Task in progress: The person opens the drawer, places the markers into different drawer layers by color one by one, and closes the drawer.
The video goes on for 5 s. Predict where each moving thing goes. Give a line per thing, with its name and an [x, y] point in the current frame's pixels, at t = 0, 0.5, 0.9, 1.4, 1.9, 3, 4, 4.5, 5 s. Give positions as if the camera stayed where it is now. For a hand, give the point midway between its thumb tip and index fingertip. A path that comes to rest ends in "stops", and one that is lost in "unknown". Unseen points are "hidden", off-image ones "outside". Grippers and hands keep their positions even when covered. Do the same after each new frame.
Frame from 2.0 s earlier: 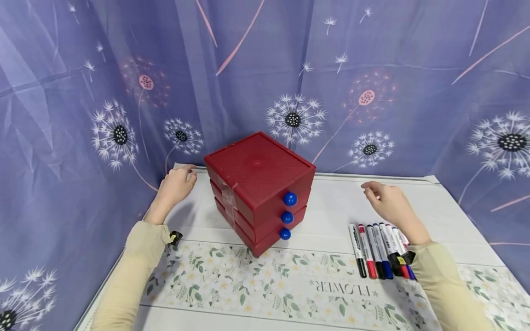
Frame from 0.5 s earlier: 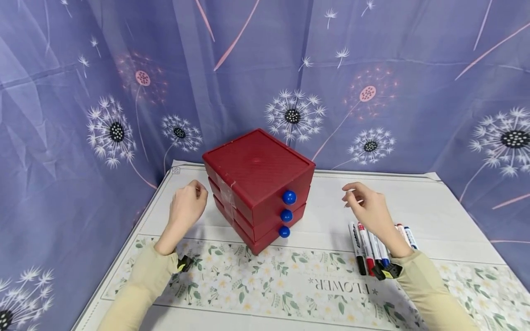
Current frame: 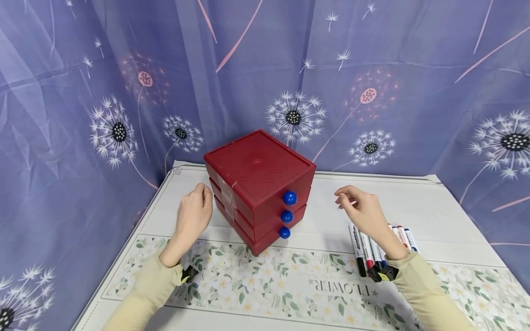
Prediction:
left hand: [210, 194] [222, 196] [233, 200] [243, 206] [245, 202] [246, 199] [248, 201] [247, 197] [247, 195]
right hand: [341, 194] [329, 199] [316, 199] [305, 200] [299, 200] [296, 200] stops

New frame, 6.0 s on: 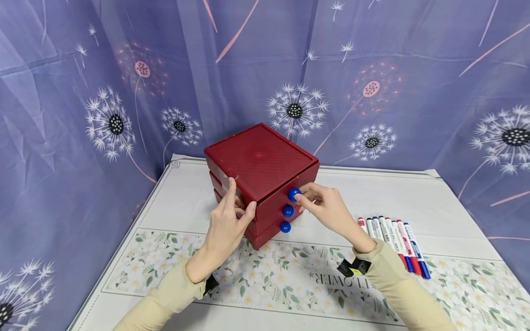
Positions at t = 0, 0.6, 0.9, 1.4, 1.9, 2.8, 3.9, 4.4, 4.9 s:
top red drawer with blue knob: [287, 190] [289, 192] [290, 193] [292, 193] [294, 195] [297, 197] stops
right hand: [298, 197] [302, 200] [303, 202] [307, 205] [310, 208] [317, 213] [339, 203] [350, 227] [360, 236]

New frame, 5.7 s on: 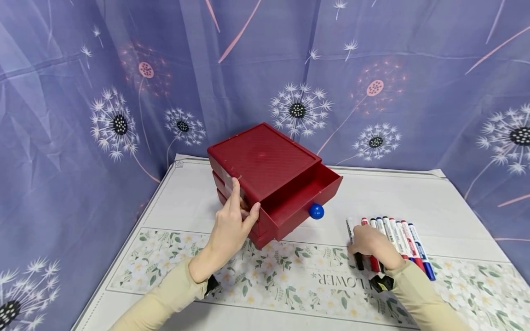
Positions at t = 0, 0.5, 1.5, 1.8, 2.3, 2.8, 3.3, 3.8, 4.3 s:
white marker with black cap and bold lettering: [354, 244] [352, 234] [350, 209] [355, 201] [358, 188] [360, 173] [348, 174] [343, 171] [332, 177]
right hand: [357, 249] [358, 241] [351, 209] [357, 202] [367, 189] [369, 178] [364, 177] [364, 176] [358, 165]

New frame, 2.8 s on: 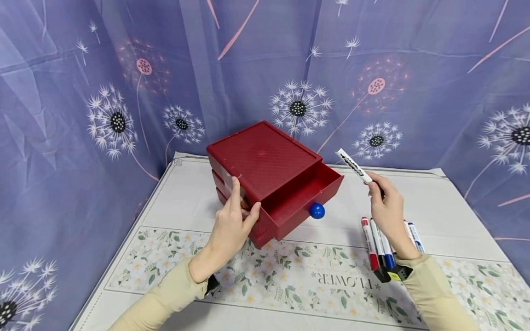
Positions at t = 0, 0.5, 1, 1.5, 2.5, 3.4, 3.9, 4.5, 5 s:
white marker with black cap and bold lettering: [361, 173] [349, 173] [345, 171] [334, 177] [309, 193] [305, 205] stops
right hand: [370, 177] [365, 176] [365, 176] [359, 165] [341, 171] [364, 176] [366, 222] [381, 231] [380, 234]

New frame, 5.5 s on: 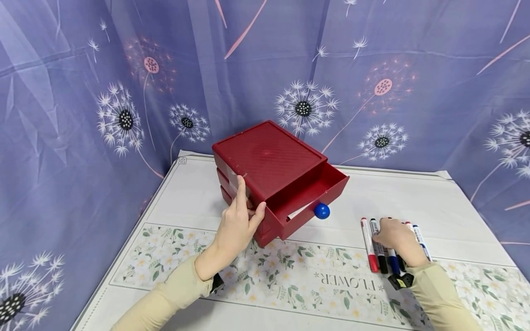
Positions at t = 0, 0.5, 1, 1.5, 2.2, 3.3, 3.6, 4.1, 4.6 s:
white marker with black cap and black end: [378, 246] [380, 241] [377, 229] [371, 223] [373, 196] [368, 182] [367, 181] [363, 179] [353, 181]
right hand: [382, 234] [381, 237] [377, 228] [371, 220] [378, 195] [376, 188] [376, 187] [376, 185] [371, 182]

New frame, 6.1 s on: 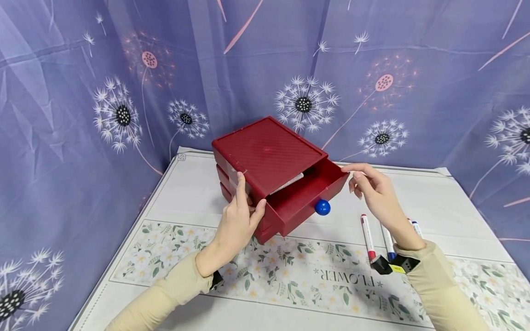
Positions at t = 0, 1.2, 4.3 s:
right hand: [352, 172] [377, 201] unknown

